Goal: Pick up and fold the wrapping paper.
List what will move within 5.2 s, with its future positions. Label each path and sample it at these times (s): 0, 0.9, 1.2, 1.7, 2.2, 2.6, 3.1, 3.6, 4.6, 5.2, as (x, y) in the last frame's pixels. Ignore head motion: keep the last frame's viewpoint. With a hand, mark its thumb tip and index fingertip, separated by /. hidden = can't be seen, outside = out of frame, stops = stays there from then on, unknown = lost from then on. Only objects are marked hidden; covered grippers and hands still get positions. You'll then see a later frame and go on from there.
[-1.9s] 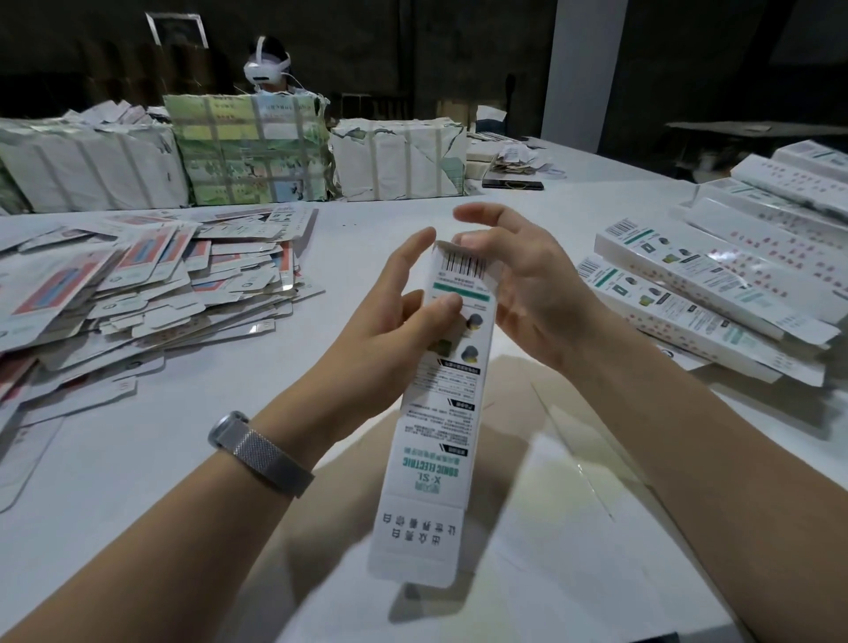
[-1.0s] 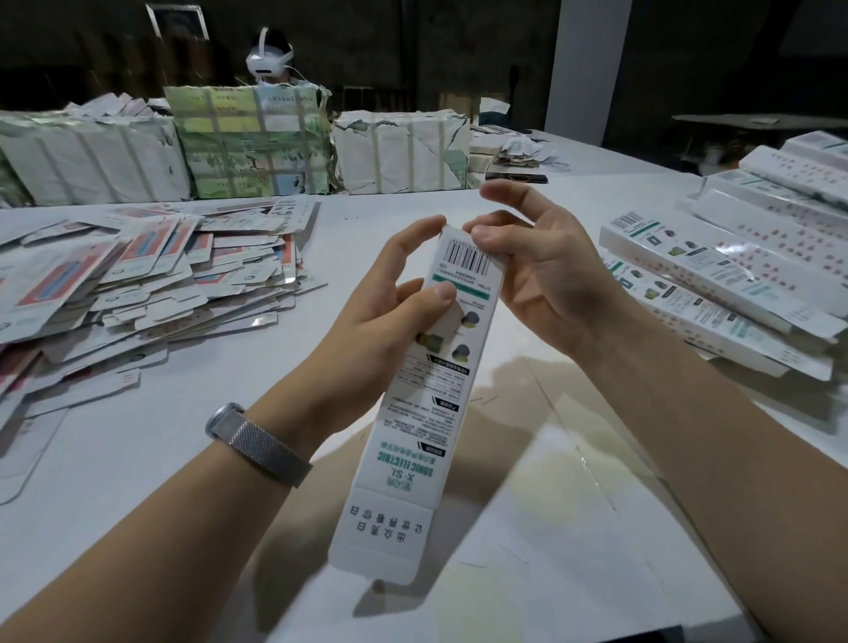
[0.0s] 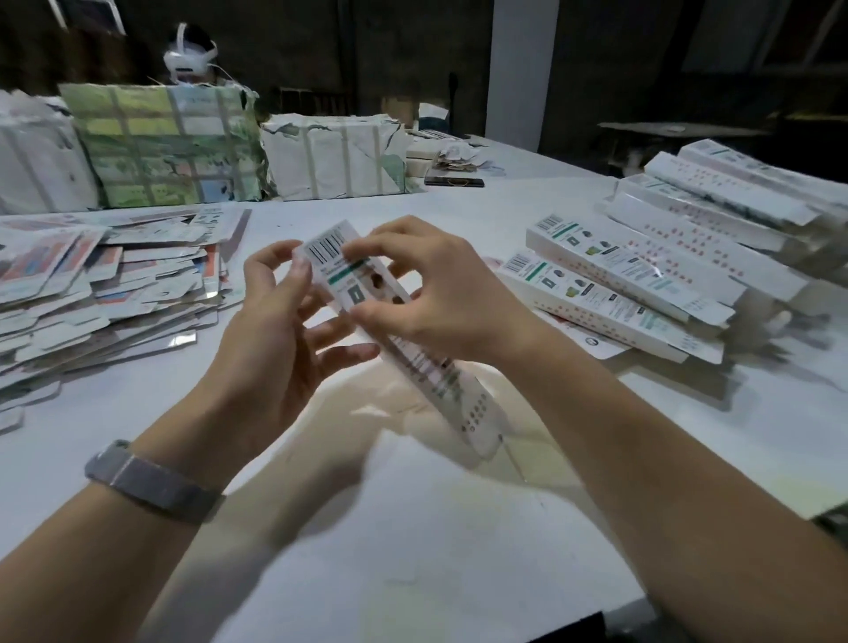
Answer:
white toothbrush carton: (404, 342) (640, 313) (541, 322) stops
white toothbrush carton: hidden hidden hidden outside outside (66, 292) (338, 289) (320, 298) (353, 332) (327, 371)
left hand: (306, 249)/(314, 243) (355, 305)/(370, 300) (335, 325)/(349, 322) (77, 346)/(10, 273) outside (96, 279)/(124, 216) (308, 349)/(303, 269) (299, 244)/(353, 234) (348, 279)/(295, 212) (291, 261)/(297, 231)
right hand: (346, 307)/(344, 244) (547, 265)/(532, 247) (402, 245)/(393, 239) (278, 296)/(251, 306) (278, 279)/(247, 297) (284, 279)/(256, 292) (351, 291)/(407, 196) (329, 266)/(337, 221) (369, 231)/(335, 200) (340, 253)/(329, 235)

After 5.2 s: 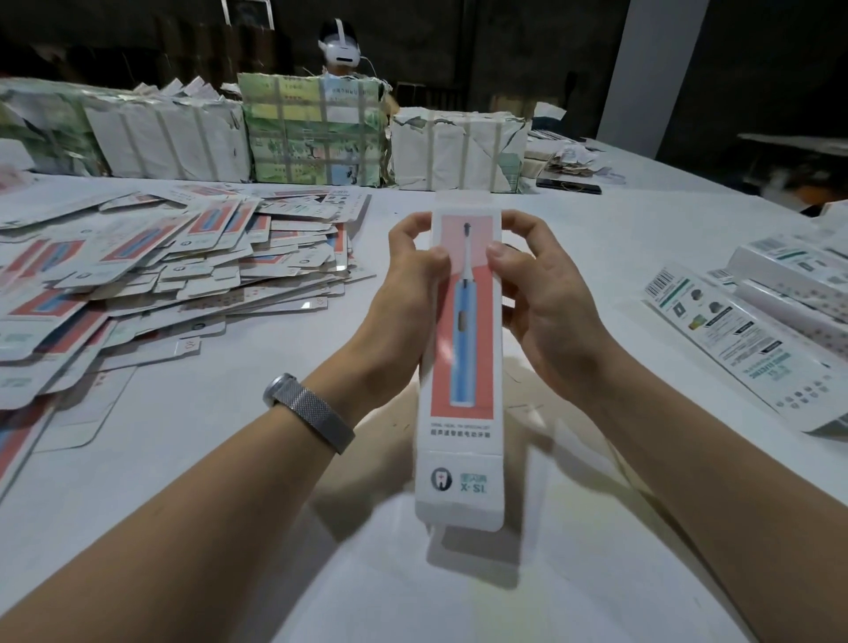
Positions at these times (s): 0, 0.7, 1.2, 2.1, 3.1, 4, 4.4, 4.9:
white toothbrush carton: (464, 355) (476, 367) (493, 397) (476, 387) (458, 307) outside (755, 291) (755, 291)
left hand: (441, 247)/(448, 219) (461, 243)/(460, 203) (505, 270)/(499, 211) (470, 256)/(475, 227) (469, 261)/(426, 199) (467, 239)/(471, 235) (441, 247)/(479, 254) (333, 261)/(347, 238)
right hand: (488, 245)/(477, 227) (499, 251)/(489, 220) (510, 244)/(502, 245) (508, 216)/(480, 222) (458, 297)/(461, 216) (797, 291)/(789, 272) (726, 253)/(718, 248) (394, 266)/(378, 270)

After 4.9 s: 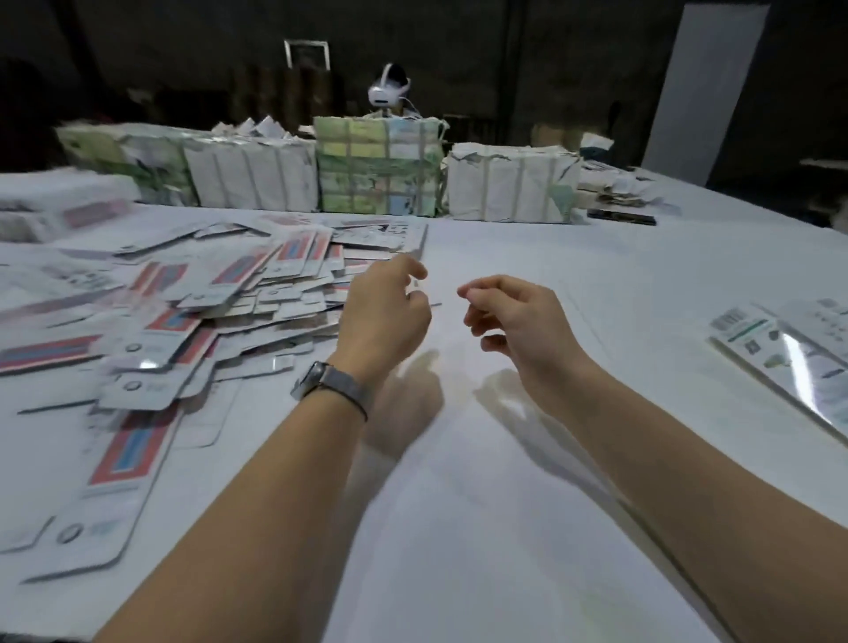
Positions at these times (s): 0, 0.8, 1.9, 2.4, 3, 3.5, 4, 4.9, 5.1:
white toothbrush carton: (232, 269) (234, 262) (537, 354) (542, 355) (525, 364) (538, 380) (536, 371) (537, 377) (535, 388)
left hand: (408, 291)/(420, 270) (279, 273)/(279, 263) (527, 287)/(579, 313) (524, 291)/(530, 274) (484, 254)/(567, 287) (527, 270)/(585, 319) (539, 276)/(557, 292) (500, 270)/(508, 244) (501, 277)/(520, 260)
right hand: (469, 298)/(456, 301) (444, 307)/(429, 309) (545, 269)/(573, 214) (588, 232)/(562, 214) (527, 266)/(525, 229) (562, 238)/(560, 270) (548, 252)/(529, 227) (535, 268)/(519, 258) (538, 274)/(530, 274)

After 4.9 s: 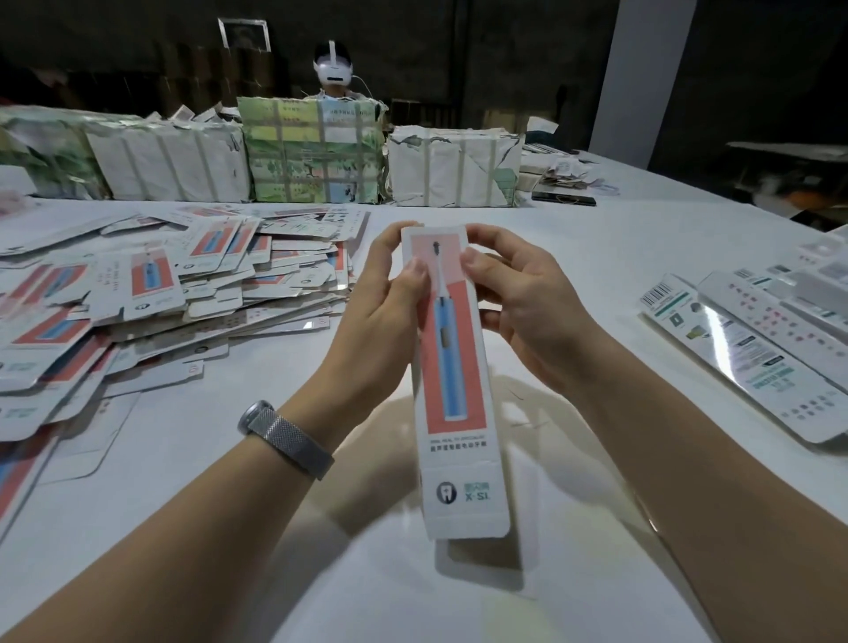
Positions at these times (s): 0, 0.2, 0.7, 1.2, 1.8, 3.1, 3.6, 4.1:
white toothbrush carton: (450, 371) (450, 384) (451, 398) (459, 408) (435, 413) (524, 307) outside (803, 324)
left hand: (420, 256)/(430, 227) (424, 263)/(443, 244) (444, 277)/(438, 221) (456, 283)/(461, 233) (456, 285)/(481, 253) (401, 241)/(402, 221) (408, 258)/(419, 242) (419, 282)/(449, 285)
right hand: (460, 253)/(443, 243) (464, 258)/(455, 259) (478, 252)/(470, 251) (466, 246)/(463, 270) (481, 252)/(483, 270) (477, 296)/(487, 233) (844, 319)/outside (713, 240)/(699, 247)

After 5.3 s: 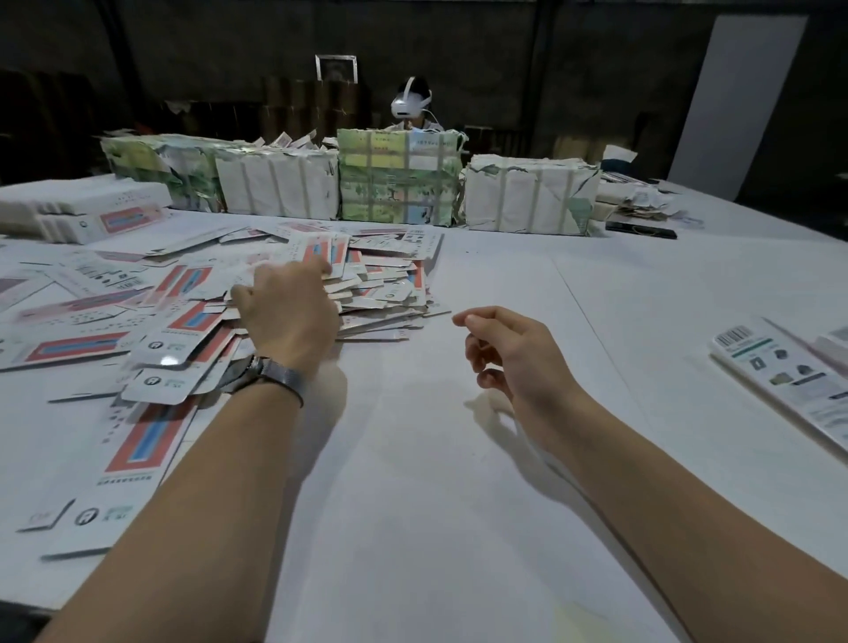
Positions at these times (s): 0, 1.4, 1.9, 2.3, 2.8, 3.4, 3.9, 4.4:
white toothbrush carton: (272, 272) (512, 387) (520, 396) (538, 399) (528, 390) (524, 408) (546, 430) (551, 431)
left hand: (301, 287)/(320, 260) (503, 286)/(571, 316) (525, 301)/(578, 341) (535, 306)/(537, 289) (517, 297)/(515, 253) (512, 309)/(525, 276) (542, 318)/(544, 264) (575, 337)/(559, 267)
right hand: (467, 323)/(452, 328) (539, 298)/(534, 260) (573, 277)/(578, 304) (581, 272)/(589, 286) (558, 288)/(541, 274) (554, 298)/(542, 285) (567, 278)/(569, 297) (574, 287)/(570, 304)

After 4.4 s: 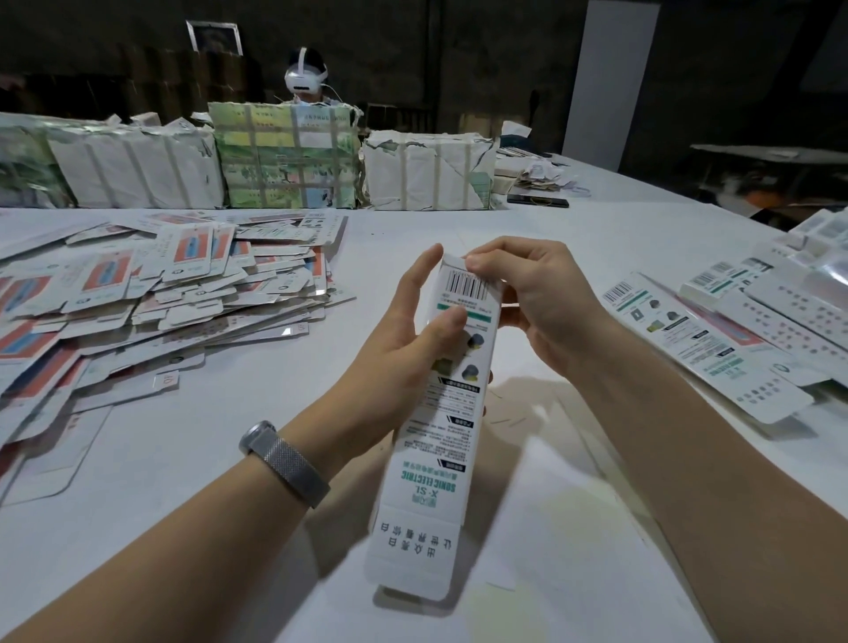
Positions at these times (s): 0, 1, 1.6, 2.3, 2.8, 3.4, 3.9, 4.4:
white toothbrush carton: (441, 418) (430, 379) (542, 315) (761, 329) stops
white toothbrush carton: hidden hidden hidden hidden (95, 285) (53, 290) (96, 271) (342, 212)
left hand: (466, 312)/(446, 239) (407, 262)/(407, 233) (422, 264)/(414, 215) (419, 298)/(446, 301) (155, 311)/(124, 253) (108, 301)/(66, 290) (155, 229)/(160, 236) (289, 95)/(300, 86)
right hand: (466, 260)/(462, 277) (467, 223)/(428, 236) (490, 288)/(495, 234) (559, 293)/(541, 276) (283, 355)/(267, 359) (290, 377)/(274, 384) (300, 342)/(281, 343) (288, 272)/(375, 146)

